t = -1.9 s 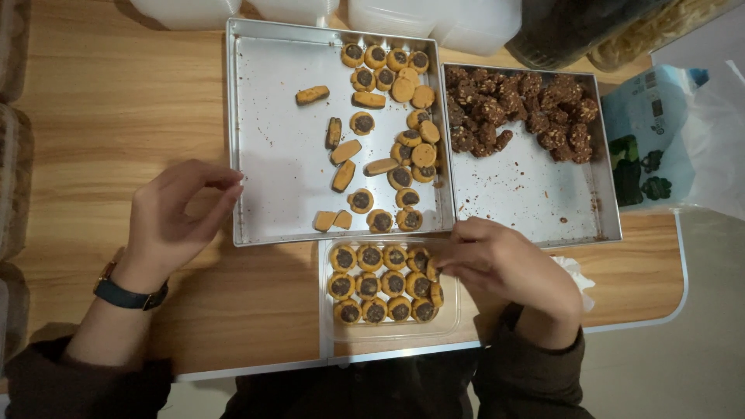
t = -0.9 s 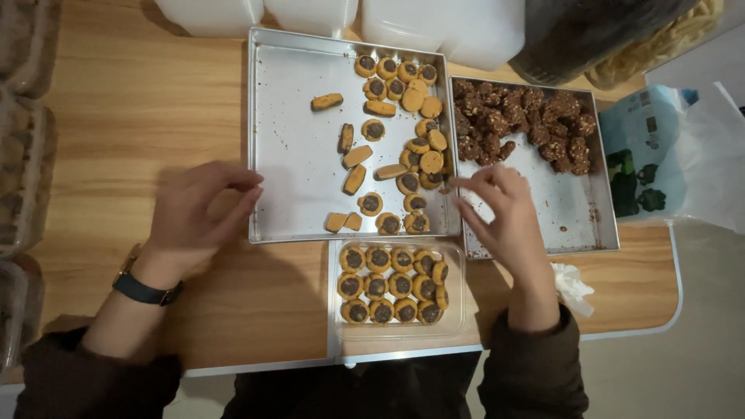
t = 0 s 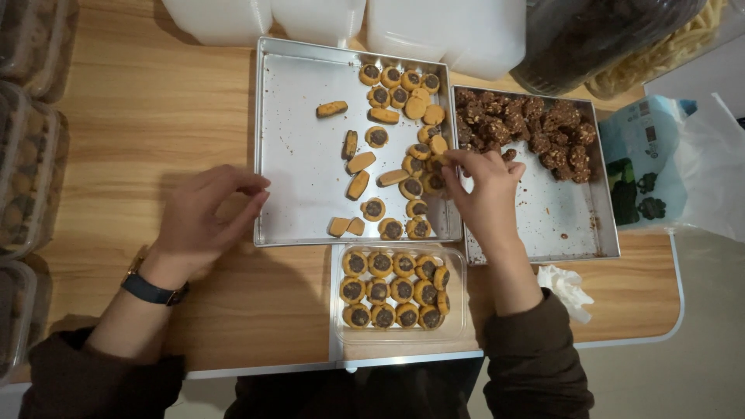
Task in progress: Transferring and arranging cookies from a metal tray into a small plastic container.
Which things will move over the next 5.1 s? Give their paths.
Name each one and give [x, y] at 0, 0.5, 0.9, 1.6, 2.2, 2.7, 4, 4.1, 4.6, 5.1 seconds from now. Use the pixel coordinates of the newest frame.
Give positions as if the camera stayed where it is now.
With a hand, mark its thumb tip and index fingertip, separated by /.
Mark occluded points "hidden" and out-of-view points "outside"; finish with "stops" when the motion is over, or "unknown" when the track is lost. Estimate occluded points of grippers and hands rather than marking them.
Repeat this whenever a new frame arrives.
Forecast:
round chocolate-centered cookie: [441, 161] [437, 178] [442, 179] [425, 268] stops
round chocolate-centered cookie: [434, 183] [434, 183] [434, 183] [434, 183] [434, 183] [434, 183] [434, 183] [434, 183] [436, 190] [434, 239]
left hand: [265, 198]/[268, 187] [266, 196]/[266, 187] [263, 196]/[264, 187] [264, 199]/[264, 189] [344, 328]/[355, 314] [342, 329]/[340, 314] stops
right hand: [444, 168]/[447, 158] [435, 187]/[441, 169] [438, 191]/[446, 170] [428, 284]/[421, 263] [417, 290]/[399, 266] [417, 281]/[409, 265] [434, 253]/[428, 240] [446, 217]/[437, 203] [434, 205]/[433, 181] [435, 257]/[436, 232]

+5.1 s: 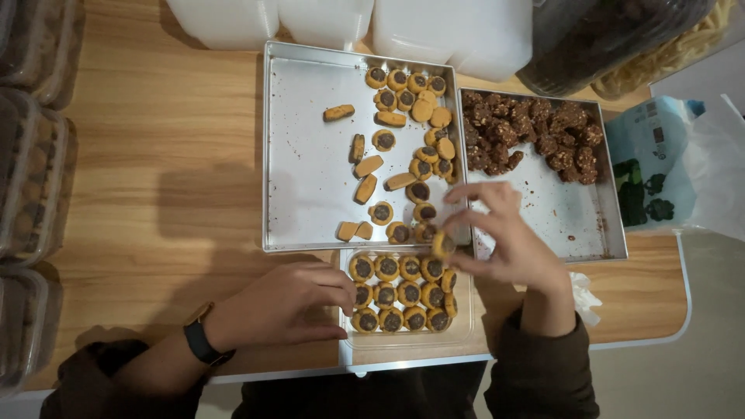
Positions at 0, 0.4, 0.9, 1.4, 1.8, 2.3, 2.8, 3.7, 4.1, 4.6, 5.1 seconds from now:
round chocolate-centered cookie: [442, 244] [412, 274] [410, 272] [409, 268] stops
round chocolate-centered cookie: [427, 154] [427, 154] [427, 154] [427, 154] [427, 154] [427, 154] [427, 154] [429, 168] [429, 183] [384, 272] [380, 267]
round chocolate-centered cookie: [443, 168] [443, 168] [443, 168] [443, 168] [443, 168] [443, 168] [444, 169] [441, 186] [440, 194] stops
right hand: [442, 261]/[444, 236] [414, 288]/[404, 269] [407, 288]/[395, 274] [407, 286]/[400, 266] [404, 288]/[398, 269] [405, 283]/[397, 270] [448, 180]/[446, 163] [437, 182]/[428, 156] [424, 192]/[425, 165] [388, 281]/[379, 267] [388, 274]/[383, 271]

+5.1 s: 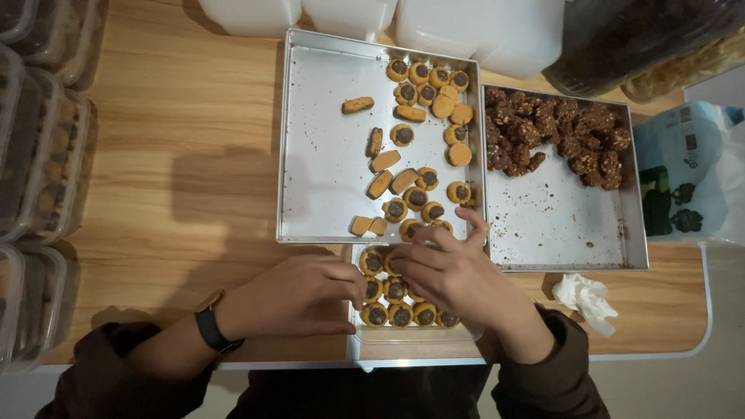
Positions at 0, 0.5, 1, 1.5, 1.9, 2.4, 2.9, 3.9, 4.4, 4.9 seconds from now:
round chocolate-centered cookie: [460, 192] [460, 192] [460, 192] [462, 199] [371, 275] [370, 260] [377, 260] stops
left hand: [358, 328]/[364, 312] [358, 328]/[362, 311] [357, 328]/[365, 314] [355, 325]/[360, 311] [353, 289]/[349, 281] [352, 297]/[350, 287] [367, 316]/[366, 271] [376, 322]/[383, 269] [354, 280]/[359, 250] [352, 262]/[347, 242]
right hand: [401, 272]/[397, 268] [396, 274]/[399, 267] [408, 262]/[411, 256] [459, 202]/[456, 191] [376, 285]/[371, 272] [377, 271]/[377, 261] [396, 269]/[405, 263] [407, 268]/[413, 261] [467, 267]/[480, 277] [431, 276]/[436, 266]

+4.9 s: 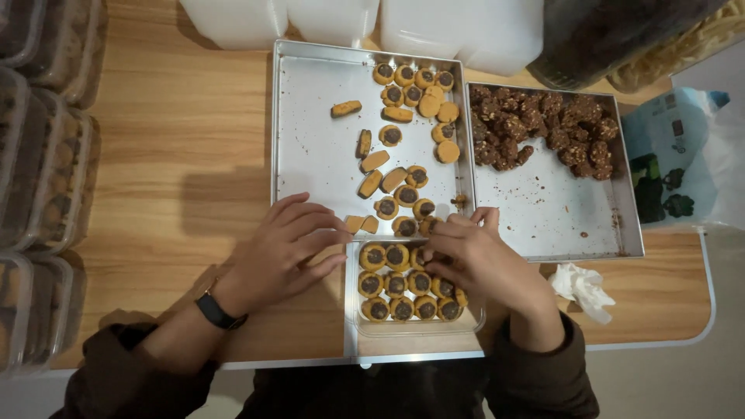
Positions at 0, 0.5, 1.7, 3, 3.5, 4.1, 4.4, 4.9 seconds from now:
round chocolate-centered cookie: [406, 196] [406, 196] [388, 256] [371, 284] stops
round chocolate-centered cookie: [416, 177] [416, 177] [416, 177] [416, 177] [416, 177] [417, 179] [420, 182] [421, 196]
left hand: [346, 259]/[340, 240] [327, 238]/[335, 230] [338, 242]/[338, 233] [361, 308]/[377, 287] [363, 326]/[375, 291] stops
right hand: [425, 270]/[429, 260] [450, 207]/[445, 195] [381, 272]/[382, 250] [448, 222]/[444, 209] [443, 197]/[441, 190] [419, 194]/[412, 164] [423, 192]/[417, 171] [421, 204]/[422, 182]

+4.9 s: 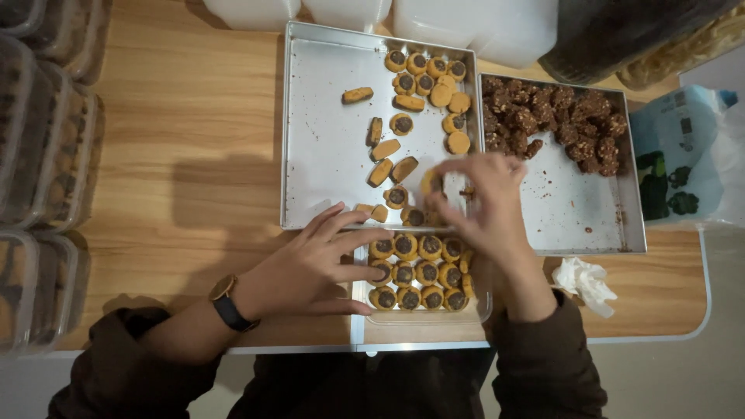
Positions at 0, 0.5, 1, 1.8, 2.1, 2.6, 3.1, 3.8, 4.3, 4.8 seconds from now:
round chocolate-centered cookie: [433, 185] [409, 271] [405, 272] stops
crumpled white tissue: [584, 284] [584, 284] [584, 284] [584, 284] [584, 284] [584, 284] [582, 286] outside outside [620, 306]
left hand: [375, 316]/[380, 277] [373, 315]/[382, 278] [373, 314]/[388, 277] [375, 322]/[395, 272] [374, 285]/[394, 236] [262, 165]/[267, 157] [249, 162]/[245, 144] outside outside [391, 243]/[397, 200]
right hand: [433, 193]/[436, 171] [409, 282]/[403, 258] [405, 281]/[403, 263] [477, 221]/[469, 215] [473, 282]/[465, 290] [470, 289]/[462, 293] [583, 297]/[585, 281] outside outside [632, 332]/[628, 331]

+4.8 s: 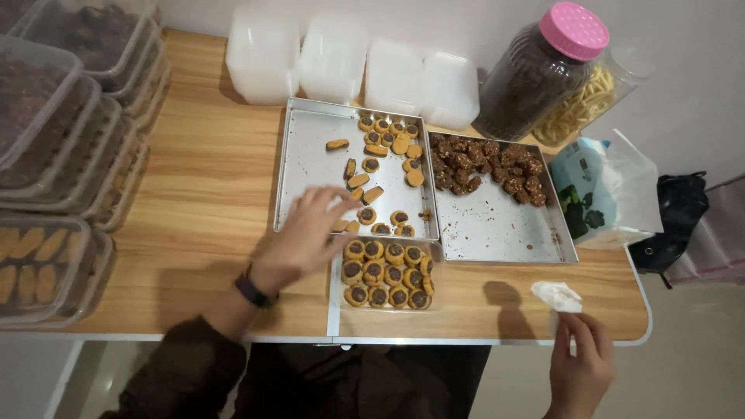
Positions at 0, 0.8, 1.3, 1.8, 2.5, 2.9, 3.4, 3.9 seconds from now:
round chocolate-centered cookie: [370, 165] [372, 165] [396, 278] [394, 273] stops
crumpled white tissue: [558, 299] [531, 289] stops
left hand: [359, 235]/[364, 206] [375, 171]/[362, 164] [389, 294]/[406, 268] [388, 289]/[403, 259] [368, 283]/[386, 217] [369, 284]/[384, 230] [316, 189]/[311, 192] [249, 144]/[252, 144]
right hand: [569, 317]/[565, 317] [534, 314]/[546, 304] [482, 310]/[489, 301] [471, 313]/[477, 303] [410, 315]/[404, 282] [402, 308]/[398, 280] [480, 285]/[471, 285] [446, 292]/[454, 278]

